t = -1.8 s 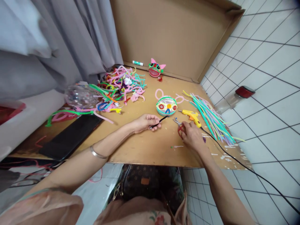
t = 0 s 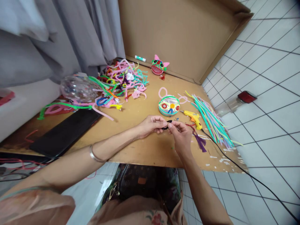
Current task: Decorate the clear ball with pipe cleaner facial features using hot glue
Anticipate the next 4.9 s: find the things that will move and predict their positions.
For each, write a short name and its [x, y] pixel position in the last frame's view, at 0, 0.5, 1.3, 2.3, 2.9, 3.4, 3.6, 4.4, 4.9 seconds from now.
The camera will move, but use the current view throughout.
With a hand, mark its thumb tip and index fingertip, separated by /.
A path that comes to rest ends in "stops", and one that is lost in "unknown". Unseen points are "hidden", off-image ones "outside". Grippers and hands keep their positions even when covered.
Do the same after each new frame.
red-handled scissors: [191, 128] [191, 128] [191, 128] [187, 130] [176, 136] [180, 138] [189, 134] [195, 134] [195, 134]
black pipe cleaner piece: [168, 124] [168, 124] [166, 124] [165, 120] [165, 124] [165, 125] [163, 120] [154, 118] [155, 123]
left hand: [170, 125]/[166, 126] [171, 126]/[167, 128] [167, 120]/[162, 123] [165, 116]/[161, 118] [166, 119]/[163, 121] [166, 119]/[162, 121] [164, 115]/[159, 119] [158, 115]/[154, 114] [157, 123]/[157, 122]
right hand: [168, 124]/[170, 126] [169, 124]/[170, 125] [168, 129]/[168, 134] [179, 136]/[180, 126] [165, 138]/[168, 134] [172, 140]/[177, 142] [187, 139]/[186, 127] [154, 120]/[157, 119] [158, 124]/[156, 124]

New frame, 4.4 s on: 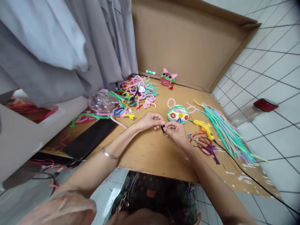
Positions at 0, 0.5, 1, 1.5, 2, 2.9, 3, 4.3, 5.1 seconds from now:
black pipe cleaner piece: [163, 128] [164, 132] [166, 125] [162, 129] [178, 115] [175, 115] [174, 114] [162, 129] [164, 123]
left hand: [167, 125]/[162, 124] [165, 133]/[165, 131] [167, 124]/[164, 124] [164, 121]/[162, 123] [162, 97]/[162, 99] [162, 102]/[164, 105] [161, 100]/[165, 105] [159, 113]/[158, 118] [164, 115]/[158, 122]
right hand: [163, 129]/[165, 128] [167, 133]/[165, 133] [167, 129]/[166, 129] [164, 133]/[165, 135] [181, 108]/[178, 109] [178, 109]/[177, 108] [178, 108]/[176, 108] [166, 129]/[164, 130] [166, 125]/[166, 129]

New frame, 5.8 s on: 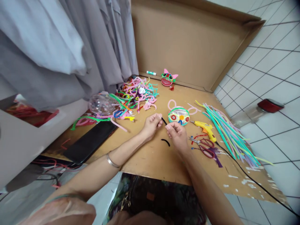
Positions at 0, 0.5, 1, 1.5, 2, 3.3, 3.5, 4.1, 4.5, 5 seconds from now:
black pipe cleaner piece: [164, 121] [167, 123] [166, 123] [163, 122] [167, 125] [167, 124] [164, 124] [165, 127] [166, 130] [167, 124]
left hand: [163, 114]/[160, 121] [158, 114]/[158, 115] [162, 124]/[162, 126] [160, 123]/[161, 127] [163, 120]/[162, 122] [164, 127]/[163, 128] [164, 125]/[164, 125] [164, 124]/[162, 127] [165, 132]/[163, 132] [169, 124]/[164, 128]
right hand: [166, 126]/[167, 130] [172, 126]/[175, 132] [171, 127]/[173, 133] [164, 129]/[166, 135] [172, 130]/[173, 134] [171, 127]/[173, 133] [166, 129]/[167, 135] [168, 131]/[171, 135] [169, 129]/[171, 135] [169, 126]/[169, 133]

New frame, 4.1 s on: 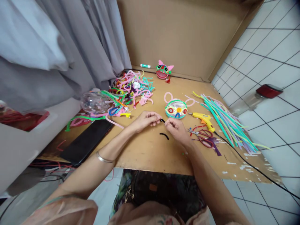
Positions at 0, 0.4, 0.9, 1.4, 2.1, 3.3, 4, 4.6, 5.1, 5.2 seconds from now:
left hand: [161, 118]/[160, 121] [163, 126]/[161, 126] [167, 118]/[162, 122] [166, 117]/[161, 121] [163, 118]/[161, 121] [166, 119]/[162, 121] [164, 122]/[161, 125] [164, 122]/[162, 124] [167, 120]/[162, 125] [166, 119]/[162, 124]
right hand: [166, 125]/[169, 129] [167, 122]/[169, 129] [167, 120]/[168, 126] [168, 120]/[166, 124] [168, 121]/[167, 125] [166, 123]/[164, 126] stops

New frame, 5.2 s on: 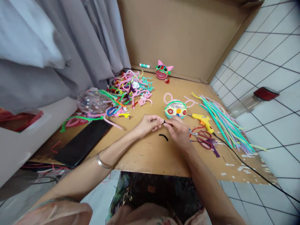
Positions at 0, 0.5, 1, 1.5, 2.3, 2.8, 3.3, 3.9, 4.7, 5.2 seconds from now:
black pipe cleaner piece: [165, 122] [167, 118] [170, 112] [164, 120] [164, 124] [164, 123] [164, 120] [173, 116] [166, 128] [166, 122]
left hand: [166, 120]/[162, 125] [166, 121]/[163, 122] [165, 122]/[165, 123] [164, 118]/[163, 124] [163, 123]/[161, 128] [164, 121]/[161, 126] [165, 119]/[161, 124] [177, 117]/[171, 120] [168, 128]/[166, 129] [166, 123]/[164, 126]
right hand: [166, 124]/[163, 125] [170, 121]/[168, 119] [171, 115]/[170, 112] [167, 123]/[165, 120] [166, 124]/[164, 125] [167, 124]/[166, 127] [166, 123]/[163, 124] [176, 119]/[171, 118] [170, 136]/[169, 138] [168, 136]/[167, 139]

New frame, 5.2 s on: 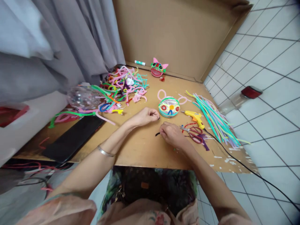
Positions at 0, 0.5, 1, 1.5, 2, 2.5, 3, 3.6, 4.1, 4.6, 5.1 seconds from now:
yellow hot glue gun: [195, 117] [194, 115] [202, 100] [182, 106] stops
black pipe cleaner piece: [159, 118] [160, 111] [159, 106] [158, 105] [159, 106] stops
left hand: [159, 119]/[157, 121] [163, 110]/[159, 114] [160, 104]/[157, 109] [159, 104]/[155, 108] [160, 105]/[157, 110] stops
right hand: [162, 132]/[160, 134] [191, 117]/[200, 119] [197, 104]/[200, 108] [179, 111]/[184, 109] [178, 111]/[184, 109] [178, 111]/[184, 109] [179, 112]/[183, 111] [181, 113]/[183, 112] stops

